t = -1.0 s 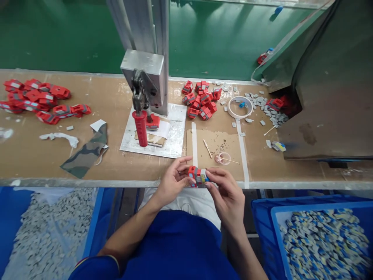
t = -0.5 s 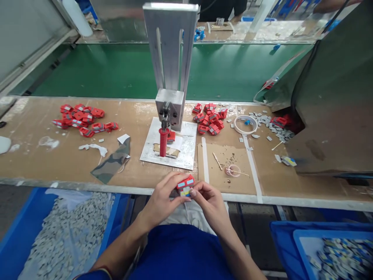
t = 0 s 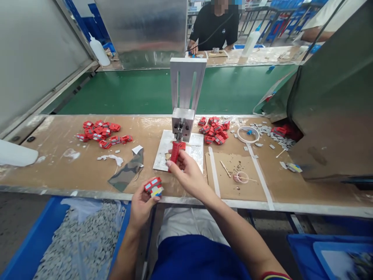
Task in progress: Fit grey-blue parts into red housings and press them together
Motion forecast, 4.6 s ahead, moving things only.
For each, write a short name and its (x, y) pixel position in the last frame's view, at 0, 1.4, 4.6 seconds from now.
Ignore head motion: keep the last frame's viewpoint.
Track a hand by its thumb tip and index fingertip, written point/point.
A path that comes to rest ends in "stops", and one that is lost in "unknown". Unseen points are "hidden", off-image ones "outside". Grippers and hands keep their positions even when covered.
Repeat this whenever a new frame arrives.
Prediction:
red plastic housing: (152, 185) (181, 144) (180, 146)
red press lever handle: (175, 153) (187, 74) (187, 74)
left hand: (160, 196)/(156, 180) (186, 149)/(184, 142) (166, 160)/(164, 151)
right hand: (164, 163)/(166, 157) (163, 218)/(153, 211) (182, 198)/(173, 190)

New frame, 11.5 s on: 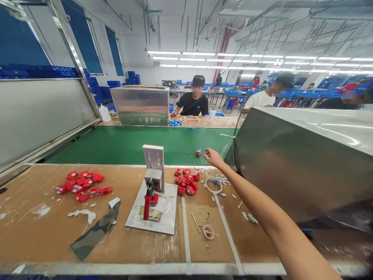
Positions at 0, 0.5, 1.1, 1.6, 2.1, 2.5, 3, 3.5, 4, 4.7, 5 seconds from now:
red plastic housing: hidden hidden hidden hidden (183, 184) (185, 211) (186, 234) (189, 248) (187, 243) (191, 244) (193, 248)
right hand: (201, 152)/(203, 151) (237, 241)/(231, 238) (237, 236)/(231, 235) (247, 220)/(247, 212) (244, 218)/(244, 210) (244, 219)/(245, 211) (245, 220)/(245, 213) (228, 238)/(224, 227) (217, 230)/(212, 229) (220, 228)/(216, 228) (224, 228)/(221, 228)

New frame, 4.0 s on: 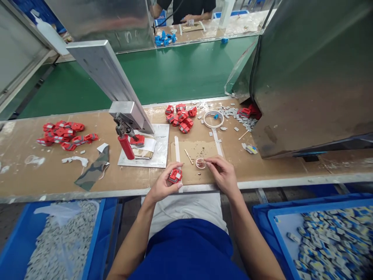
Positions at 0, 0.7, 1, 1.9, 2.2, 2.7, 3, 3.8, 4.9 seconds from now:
red plastic housing: (175, 176) (180, 176) (183, 178) (184, 179) (184, 179) (184, 179) (184, 179) (184, 179) (179, 180)
thin wooden glue stick: (205, 162) (206, 161) (207, 163) (192, 177) (191, 175) (194, 175) (193, 175) (193, 178) (203, 165)
left hand: (183, 185)/(184, 166) (184, 183)/(184, 169) (187, 184)/(185, 173) (188, 184)/(187, 174) (188, 184)/(188, 174) (188, 184)/(187, 174) (188, 184)/(188, 174) (188, 185)/(187, 175) (182, 184)/(183, 172)
right hand: (207, 163)/(203, 162) (211, 161)/(207, 161) (215, 161)/(212, 161) (195, 177)/(190, 177) (196, 174)/(191, 176) (198, 175)/(193, 177) (198, 176)/(193, 178) (194, 179)/(189, 181) (250, 151)/(246, 147)

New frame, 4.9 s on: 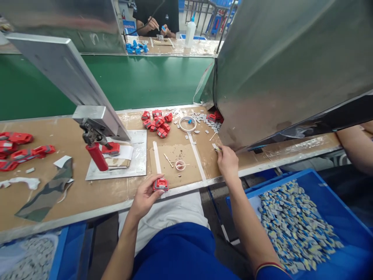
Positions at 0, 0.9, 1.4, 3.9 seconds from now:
red plastic housing: (111, 149) (111, 149) (111, 149) (73, 108)
red plastic housing: (160, 185) (151, 221) (133, 249) hidden
red press lever handle: (97, 157) (97, 157) (97, 157) (58, 74)
grey-blue plastic part: (219, 149) (152, 235) (130, 269) hidden
left hand: (163, 188)/(164, 176) (159, 233)/(160, 207) (142, 257)/(143, 232) (87, 118)/(86, 111)
right hand: (219, 150)/(216, 146) (160, 226)/(162, 225) (145, 248)/(146, 250) outside/(3, 71)

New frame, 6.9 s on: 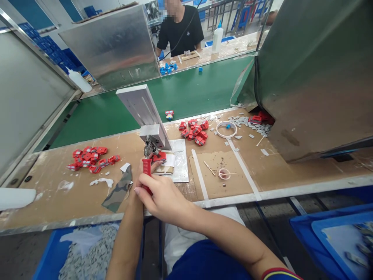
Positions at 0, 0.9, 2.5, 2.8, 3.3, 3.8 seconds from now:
red press lever handle: (147, 172) (151, 167) stops
handful of grey-blue plastic parts: hidden hidden hidden hidden outside (293, 188)
right hand: (137, 190)/(139, 194) (146, 183)/(145, 185) (346, 245)/(356, 245) (348, 251)/(353, 250) (368, 251)/(367, 250) (296, 190)/(290, 182)

